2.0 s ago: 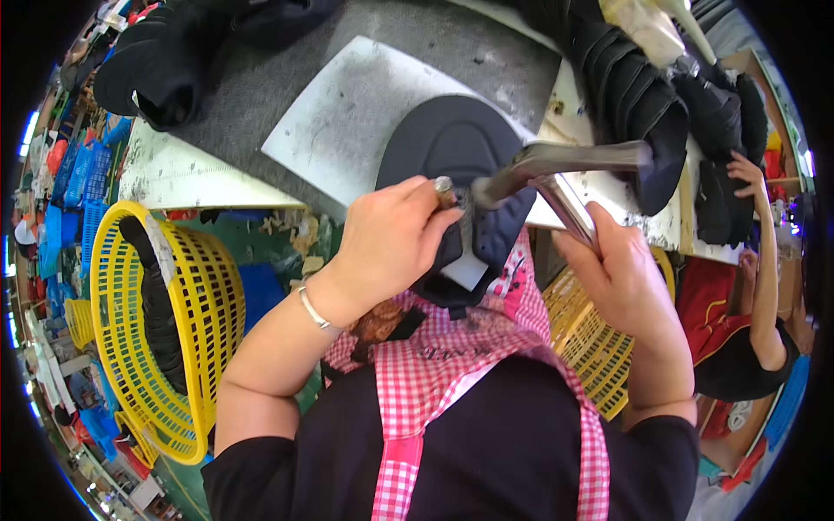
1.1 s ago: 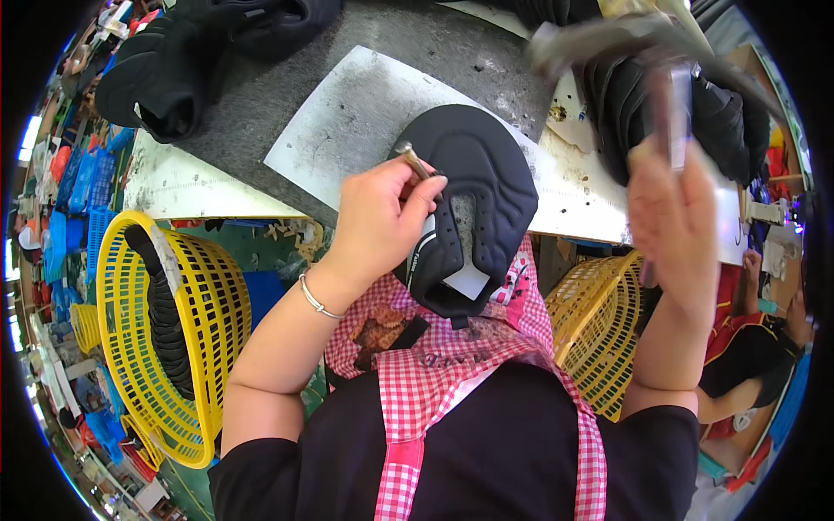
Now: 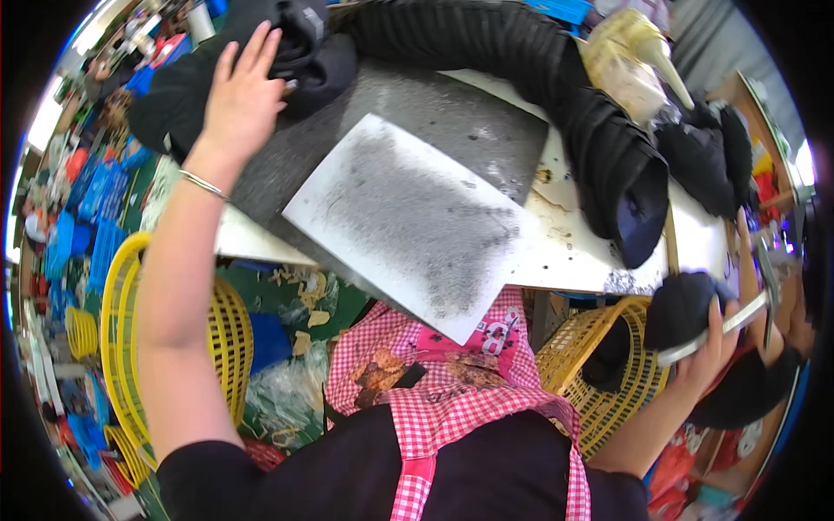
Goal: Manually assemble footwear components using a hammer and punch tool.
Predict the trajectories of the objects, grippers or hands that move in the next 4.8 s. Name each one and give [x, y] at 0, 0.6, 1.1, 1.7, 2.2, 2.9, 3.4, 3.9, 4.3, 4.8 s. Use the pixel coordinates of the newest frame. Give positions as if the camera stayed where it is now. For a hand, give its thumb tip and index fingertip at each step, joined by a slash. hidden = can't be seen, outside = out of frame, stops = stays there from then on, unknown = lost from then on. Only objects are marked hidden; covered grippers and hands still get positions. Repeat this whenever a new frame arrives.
metal hammer: [743, 313] [659, 154] [681, 197] [551, 175] [567, 263] [586, 279] [740, 317] [749, 224] [643, 212] [638, 193]
metal hole punch: [287, 89] [401, 215] [375, 174] [422, 232] [450, 269] [453, 264] [482, 283] [457, 246] [446, 230] [440, 219]
black shoe upper: [688, 313] [665, 205] [645, 205] stops
black shoe upper: hidden [391, 111] [408, 127] [446, 243] [440, 237] [447, 245] stops
left hand: [275, 103]/[271, 95] [370, 222]/[380, 205] [367, 175]/[373, 170] [418, 359]/[425, 350] [460, 288]/[458, 287] [462, 292]/[458, 285] [479, 295]/[474, 283] [468, 270]/[461, 261] [464, 253]/[457, 251] [459, 239]/[454, 239]
right hand: [710, 305]/[720, 286] [644, 140]/[638, 151] [660, 218]/[653, 229] [499, 235]/[527, 219] [560, 300]/[561, 288] [583, 315]/[590, 315] [724, 346]/[684, 333] [729, 244]/[709, 270] [625, 254]/[618, 256] [619, 242]/[610, 245]

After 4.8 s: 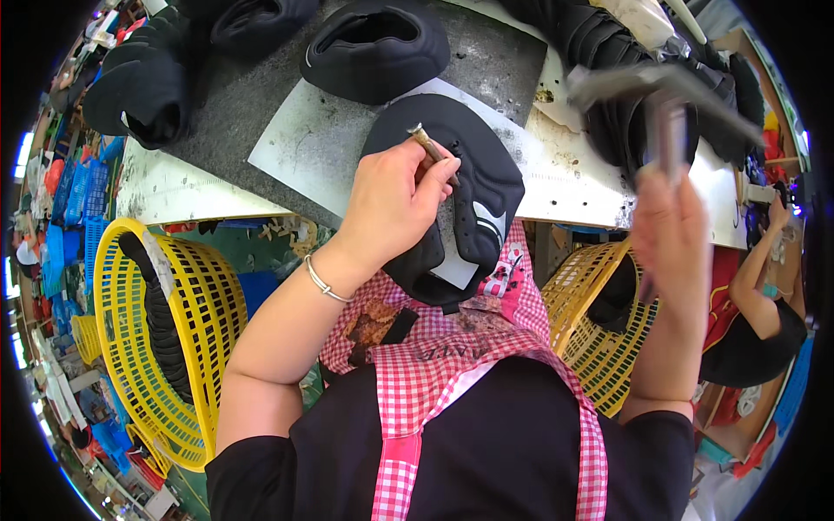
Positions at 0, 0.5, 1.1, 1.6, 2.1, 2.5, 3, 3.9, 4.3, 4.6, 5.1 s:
metal hammer: [666, 124] [563, 192] [580, 162] [580, 199] [624, 147] [723, 225] [682, 94] [565, 158] [776, 119] [562, 196] [749, 286]
metal hole punch: [430, 146] [459, 162] [411, 206] [437, 215] [399, 193] [453, 222] [407, 184] [423, 178] [410, 160] [383, 153] [367, 122]
black shoe upper: [447, 178] [447, 178] [447, 178] [447, 178] [447, 178] [447, 178] [447, 178] [447, 178] [447, 178] [447, 178] [654, 276]
left hand: [454, 167]/[449, 168] [464, 185]/[457, 178] [427, 228]/[426, 229] [438, 233]/[432, 224] [422, 212]/[420, 210] [437, 234]/[431, 229] [419, 206]/[417, 203] [429, 199]/[422, 188] [425, 183]/[417, 181] [408, 169]/[407, 172] [404, 125]/[408, 117]
right hand: [644, 177]/[633, 180] [572, 238]/[584, 239] [568, 215]/[571, 224] [577, 257]/[588, 254] [604, 206]/[598, 209] [670, 277]/[648, 261] [660, 161]/[641, 175] [571, 212]/[577, 199] [749, 135]/[717, 140] [548, 244]/[555, 244] [700, 291]/[710, 288]

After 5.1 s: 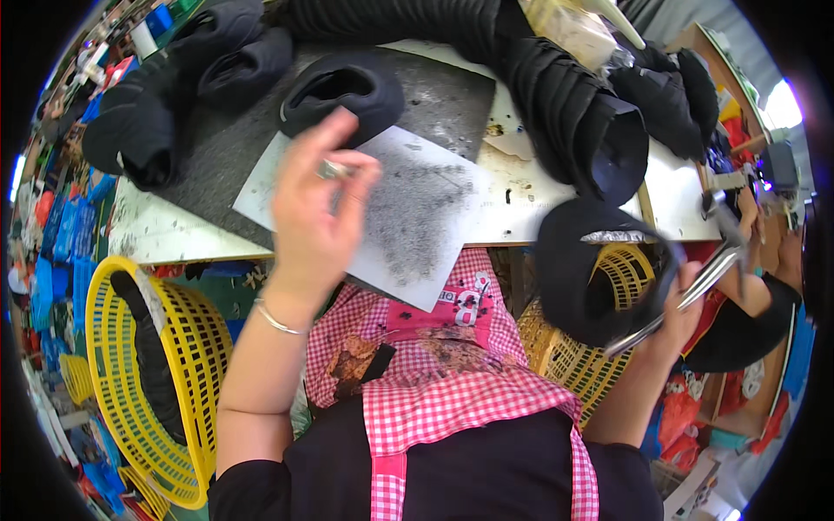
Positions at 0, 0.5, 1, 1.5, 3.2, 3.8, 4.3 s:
metal hammer: [717, 264] [636, 119] [681, 157] [493, 128] [528, 232] [585, 170] [541, 183]
metal hole punch: [334, 169] [397, 292] [359, 183] hidden [438, 241] [409, 198] [418, 203]
black shoe upper: [602, 271] [624, 169] [605, 165] stops
black shoe upper: [341, 99] [378, 163] [339, 80] [413, 220] [400, 209] stops
left hand: [365, 170]/[368, 163] [372, 261]/[378, 255] [361, 175]/[363, 165] [409, 346]/[411, 334] [437, 250]/[433, 237] [425, 223]/[421, 221] [429, 219]/[424, 209]
right hand: [666, 283]/[677, 278] [616, 101]/[616, 113] [662, 159]/[658, 170] [454, 198]/[488, 168] [552, 256]/[563, 245] [575, 226]/[579, 222] [546, 227]/[557, 218]

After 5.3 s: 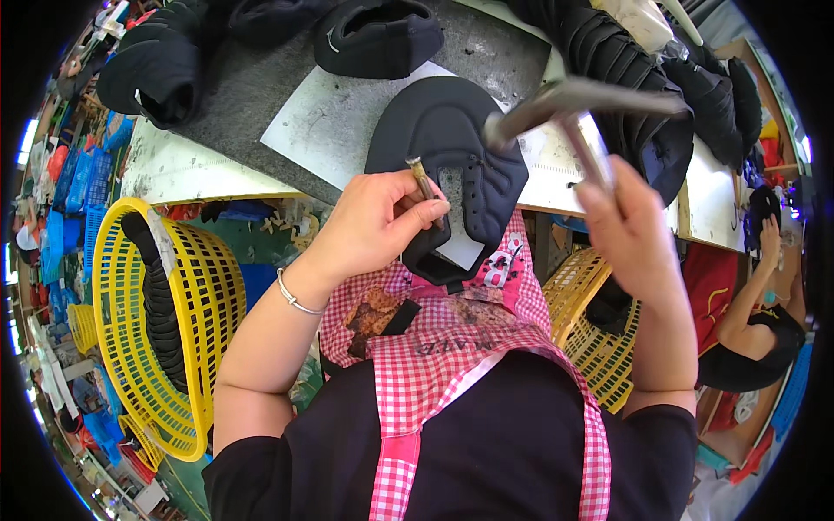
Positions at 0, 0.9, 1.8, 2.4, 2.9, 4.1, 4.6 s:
metal hammer: [580, 137] [566, 168] [773, 120] [767, 154] [545, 233] [690, 178] [678, 103]
metal hole punch: [422, 180] [431, 188] [421, 155] [422, 144] [429, 146] [353, 60] [468, 331]
black shoe upper: [447, 159] [447, 159] [447, 159] [447, 159] [481, 190] [681, 185] [672, 147]
black shoe upper: [378, 36] [378, 36] [378, 36] [378, 36] [378, 36] [391, 27] [486, 202]
left hand: [439, 211]/[434, 210] [435, 197]/[431, 189] [435, 178]/[430, 173] [434, 165]/[427, 158] [456, 158]/[456, 160] [368, 68]/[365, 66] [442, 325]/[455, 315]
right hand: [582, 191]/[598, 201] [567, 218]/[579, 210] [742, 122]/[719, 149] [718, 121]/[691, 113] [509, 272]/[517, 255] [672, 185]/[688, 181] [667, 82]/[664, 89]

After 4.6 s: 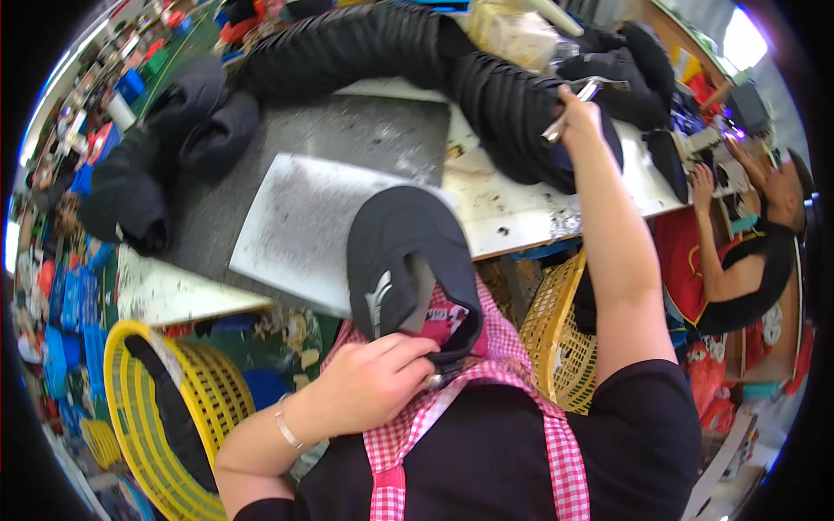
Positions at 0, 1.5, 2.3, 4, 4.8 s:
metal hammer: [580, 98] [488, 250] [655, 116] [493, 207] [483, 247]
metal hole punch: [434, 380] [395, 255] [397, 247] [405, 228] [382, 280]
black shoe upper: [413, 271] [382, 238] stops
left hand: [411, 380]/[418, 370] [412, 275]/[409, 277] [412, 270]/[405, 267] [409, 242]/[401, 240] [396, 297]/[386, 288]
right hand: [563, 83]/[564, 91] [497, 287]/[516, 277] [632, 169]/[608, 183] [494, 252]/[511, 247] [499, 271]/[514, 263]

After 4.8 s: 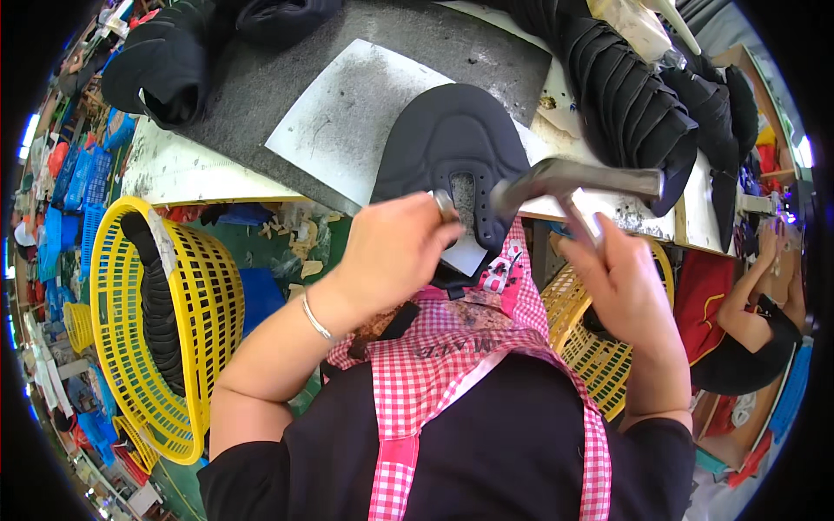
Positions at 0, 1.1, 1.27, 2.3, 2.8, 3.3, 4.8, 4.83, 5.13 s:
metal hammer: [571, 208] [560, 191] [622, 129] [564, 184] [607, 246] [735, 216] [606, 142] [595, 135] [546, 110]
metal hole punch: [444, 206] [458, 200] [415, 155] [440, 153] [413, 131] outside [501, 399] [498, 384] hidden
black shoe upper: [451, 167] [451, 167] [451, 167] [451, 167] [496, 213] [685, 208] [668, 172] stops
black shoe upper: hidden hidden hidden hidden outside outside [489, 243] [475, 250] [459, 195]
nested bunch of black shoe uppers: hidden hidden hidden hidden outside outside [378, 30] stops
left hand: [454, 229]/[445, 215] [451, 204]/[445, 193] [439, 179]/[435, 180] [439, 172]/[433, 163] [432, 135]/[432, 134] [229, 26]/[231, 17] [457, 358]/[467, 342] [464, 378]/[474, 362] [425, 307]/[432, 297]
right hand: [582, 240]/[594, 237] [605, 220]/[598, 210] [605, 175]/[602, 176] [554, 227]/[565, 225] [567, 285]/[579, 249] [713, 201]/[714, 199] [584, 170]/[580, 162] [568, 164]/[567, 152] [497, 175]/[535, 146]

